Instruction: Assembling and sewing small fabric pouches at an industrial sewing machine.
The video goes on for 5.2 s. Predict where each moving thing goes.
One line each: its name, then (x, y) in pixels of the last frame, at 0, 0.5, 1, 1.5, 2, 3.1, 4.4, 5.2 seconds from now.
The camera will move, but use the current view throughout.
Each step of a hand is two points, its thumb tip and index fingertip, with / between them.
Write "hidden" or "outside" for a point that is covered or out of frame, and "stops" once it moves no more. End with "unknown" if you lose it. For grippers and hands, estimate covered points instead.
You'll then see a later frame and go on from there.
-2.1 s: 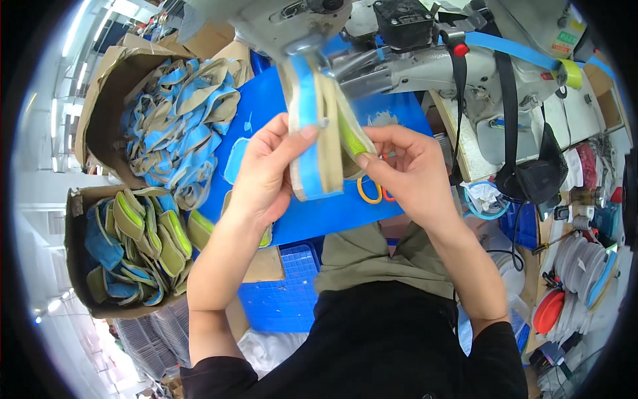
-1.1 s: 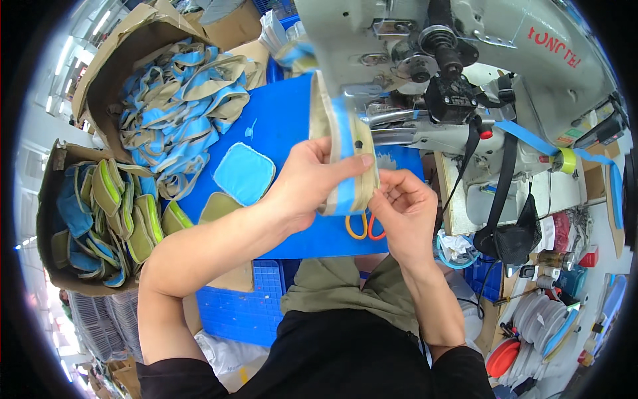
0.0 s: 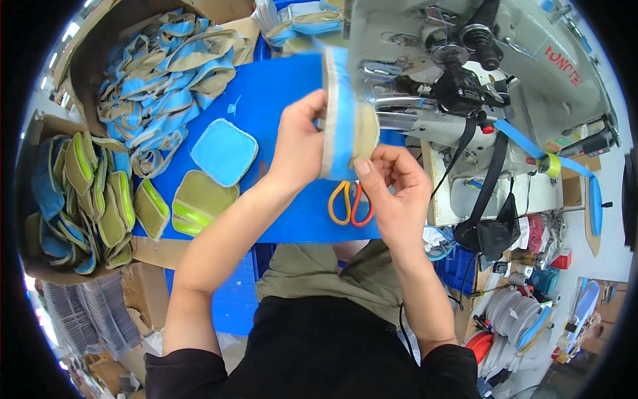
left hand: (352, 125)/(351, 106) (356, 118)/(365, 105) (343, 102)/(338, 90) (347, 104)/(346, 90) (345, 96)/(346, 101) (353, 130)/(359, 125) (355, 112)/(355, 108) (369, 117)/(363, 104)
right hand: (357, 166)/(367, 158) (365, 158)/(369, 157) (359, 155)/(360, 175) (366, 156)/(365, 174) (362, 162)/(363, 175) (361, 153)/(366, 147) (355, 140)/(371, 129) (359, 133)/(365, 120)

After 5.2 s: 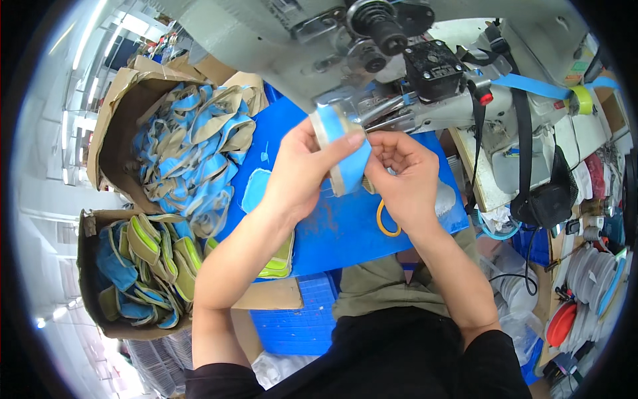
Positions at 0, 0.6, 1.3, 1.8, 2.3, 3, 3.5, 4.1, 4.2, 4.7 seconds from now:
left hand: (362, 137)/(356, 124) (334, 143)/(349, 139) (341, 146)/(348, 139) (367, 146)/(362, 136) (363, 143)/(360, 130) (356, 143)/(359, 141) (344, 149)/(357, 143) (349, 168)/(353, 150) (351, 165)/(356, 152) (346, 150)/(356, 141)
right hand: (364, 154)/(367, 137) (362, 165)/(364, 144) (362, 169)/(362, 150) (363, 170)/(362, 148) (371, 168)/(367, 141) (370, 180)/(370, 158) (372, 171)/(367, 150) (374, 171)/(369, 151) (374, 169)/(370, 148) (365, 158)/(361, 140)

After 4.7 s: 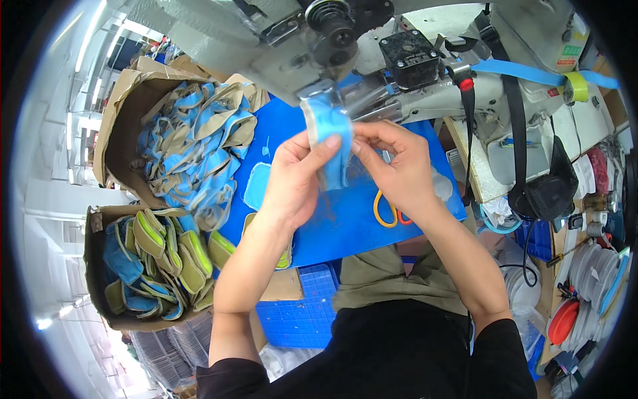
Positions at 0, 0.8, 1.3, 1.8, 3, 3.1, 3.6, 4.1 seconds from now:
blue and khaki fabric pouch: (329, 138) (329, 132) (334, 130) (343, 148) (337, 164) (338, 159) (350, 151) (346, 161)
left hand: (335, 138)/(346, 130) (340, 141)/(336, 124) (349, 140)/(341, 124) (349, 124)/(337, 103) (328, 99)/(323, 86) (330, 103)/(323, 87) (339, 119)/(329, 101) (339, 118)/(331, 103)
right hand: (356, 147)/(351, 129) (356, 147)/(353, 131) (353, 152)/(358, 137) (352, 151)/(359, 131) (364, 154)/(358, 139) (367, 157)/(363, 141) (465, 79)/(454, 94) (352, 137)/(348, 129)

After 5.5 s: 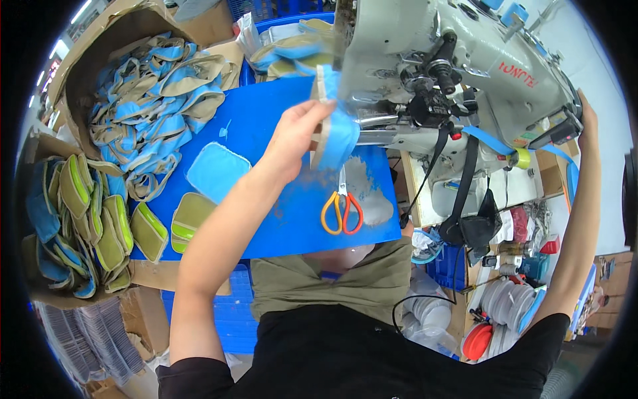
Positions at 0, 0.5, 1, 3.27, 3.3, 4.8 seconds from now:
blue and khaki fabric pouch: (332, 125) (267, 174) (279, 179) (342, 307) (342, 303) (344, 281)
scissors with red and yellow handles: (342, 199) (342, 199) (339, 204) (358, 186) stops
left hand: (333, 104)/(338, 110) (254, 166)/(261, 158) (267, 178)/(277, 170) (319, 291)/(334, 290) (318, 285)/(333, 286) (323, 263)/(332, 264)
right hand: (580, 91)/(575, 96) (568, 142)/(566, 137) (360, 223)/(363, 195) (350, 275)/(366, 274) (352, 270)/(368, 270) (340, 253)/(349, 266)

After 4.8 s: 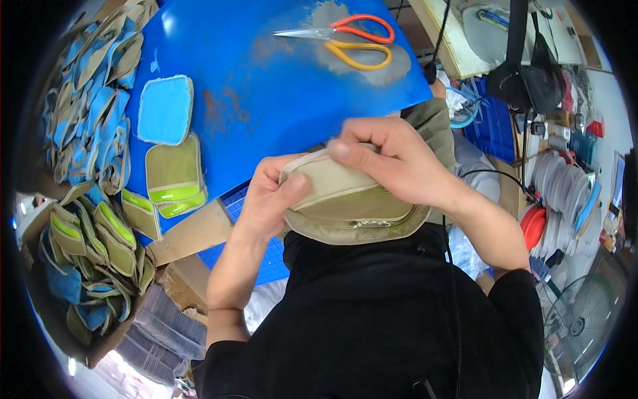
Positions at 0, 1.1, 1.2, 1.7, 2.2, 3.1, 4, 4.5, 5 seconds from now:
blue and khaki fabric pouch: (354, 198) (343, 187) (344, 187) (349, 180) (355, 161) (378, 186) (373, 178) (369, 177) (374, 173)
left hand: (307, 178)/(331, 170) (238, 166)/(274, 169) (233, 161)/(271, 157) (253, 163)/(298, 148) (328, 153)/(337, 120) (336, 184)/(362, 187) (363, 228)/(349, 212) (361, 232)/(352, 209) (355, 219)/(359, 205)
right hand: (334, 151)/(359, 166) (371, 183)/(382, 174) (383, 154)/(382, 168) (395, 129)/(379, 159) (388, 137)/(380, 134) (431, 125)/(436, 144) (416, 126)/(426, 138) (416, 120)/(428, 134) (412, 118)/(420, 125)

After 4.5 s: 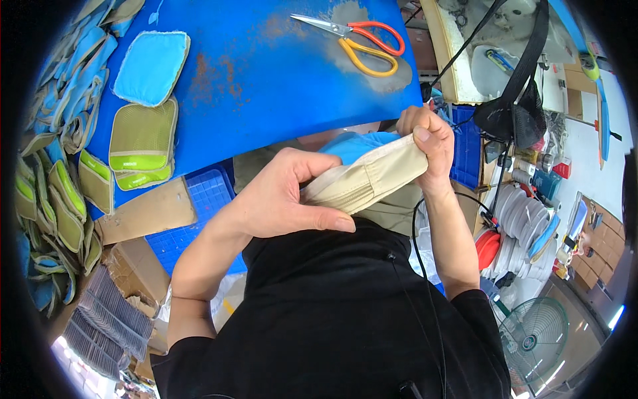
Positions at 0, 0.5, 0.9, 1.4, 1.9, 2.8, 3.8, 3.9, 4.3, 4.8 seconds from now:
blue and khaki fabric pouch: (364, 175) (370, 171) (369, 170) (362, 161) (346, 165) (349, 257) (354, 203) stops
left hand: (355, 228)/(345, 205) (353, 214)/(354, 201) (349, 199)/(344, 199) (321, 140)/(319, 135) (288, 141)/(286, 122) (337, 264)/(355, 257) (356, 238)/(342, 222) (356, 242)/(355, 220) (347, 210)/(356, 211) (354, 219)/(347, 225)
right hand: (415, 129)/(421, 144) (411, 126)/(415, 134) (413, 126)/(410, 131) (395, 127)/(400, 136) (407, 151)/(412, 153) (374, 246)/(395, 241) (381, 170)/(374, 175) (383, 166)/(377, 173) (385, 160)/(381, 170) (391, 159)/(385, 170)

